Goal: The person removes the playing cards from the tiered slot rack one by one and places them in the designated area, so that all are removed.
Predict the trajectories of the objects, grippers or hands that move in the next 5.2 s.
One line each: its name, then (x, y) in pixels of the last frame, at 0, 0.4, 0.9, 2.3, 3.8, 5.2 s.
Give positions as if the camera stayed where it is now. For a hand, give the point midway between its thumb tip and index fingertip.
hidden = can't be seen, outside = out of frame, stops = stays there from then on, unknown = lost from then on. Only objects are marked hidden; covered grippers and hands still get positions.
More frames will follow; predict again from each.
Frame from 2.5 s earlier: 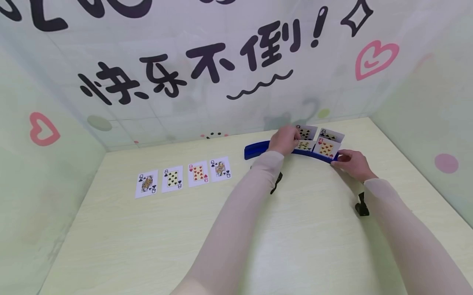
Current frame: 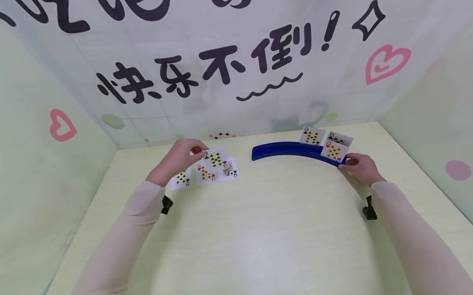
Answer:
nine of clubs playing card: (215, 159) (194, 172) (163, 193) (152, 211) stops
left hand: (200, 153) (175, 164) (147, 180) (138, 201) (139, 200) (243, 148)

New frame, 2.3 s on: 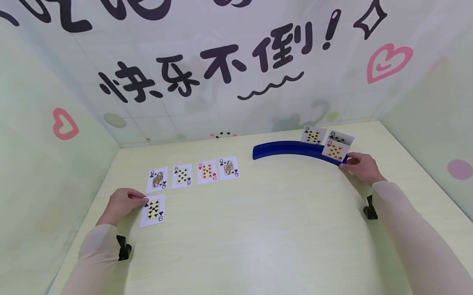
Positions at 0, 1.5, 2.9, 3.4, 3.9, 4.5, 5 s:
left hand: (139, 200) (140, 198) (244, 147) (279, 132) (297, 125) (302, 133) (300, 133)

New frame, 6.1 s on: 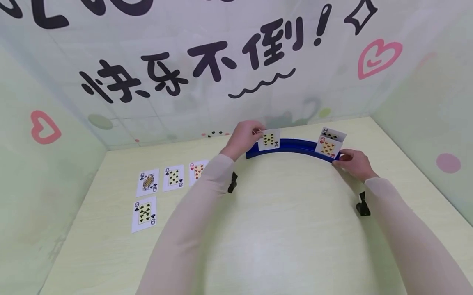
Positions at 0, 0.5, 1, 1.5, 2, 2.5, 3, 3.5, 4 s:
nine of spades playing card: (269, 139) (246, 155) (226, 170) (200, 186) (175, 202) (173, 206) stops
left hand: (256, 133) (234, 148) (213, 163) (185, 180) (159, 193) (157, 195) (161, 197) stops

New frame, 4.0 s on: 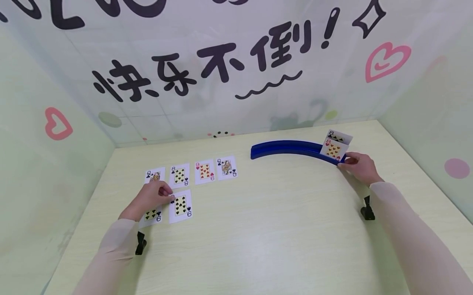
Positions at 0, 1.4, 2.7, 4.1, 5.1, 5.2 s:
nine of hearts playing card: (333, 151) (333, 151) (333, 151) (335, 155) (322, 149) (319, 150)
left hand: (167, 195) (236, 175) (319, 140) (317, 149) (306, 144) (304, 144)

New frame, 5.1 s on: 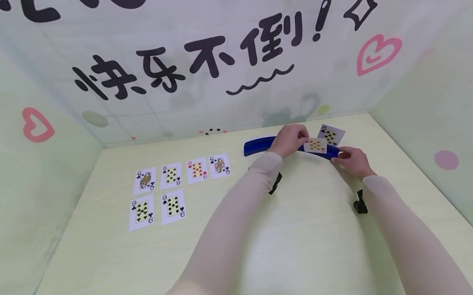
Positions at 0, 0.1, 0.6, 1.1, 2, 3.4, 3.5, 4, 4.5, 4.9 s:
nine of hearts playing card: (316, 145) (313, 146) (290, 149) (263, 157) (214, 173) (199, 199) stops
left hand: (300, 140) (297, 140) (274, 144) (246, 150) (197, 165) (184, 188) stops

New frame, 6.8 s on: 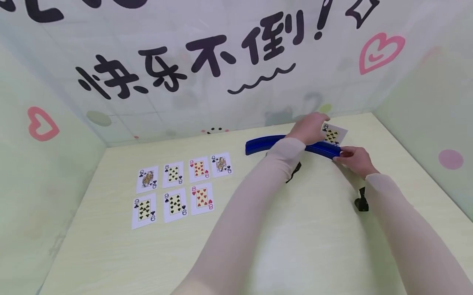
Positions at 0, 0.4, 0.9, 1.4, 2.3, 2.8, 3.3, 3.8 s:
ten of clubs playing card: (333, 136) (334, 136) (332, 141) (327, 136) (276, 147) (250, 168) (232, 182) (226, 192)
left hand: (318, 128) (321, 132) (316, 137) (313, 133) (263, 138) (238, 158) (219, 170) (210, 180)

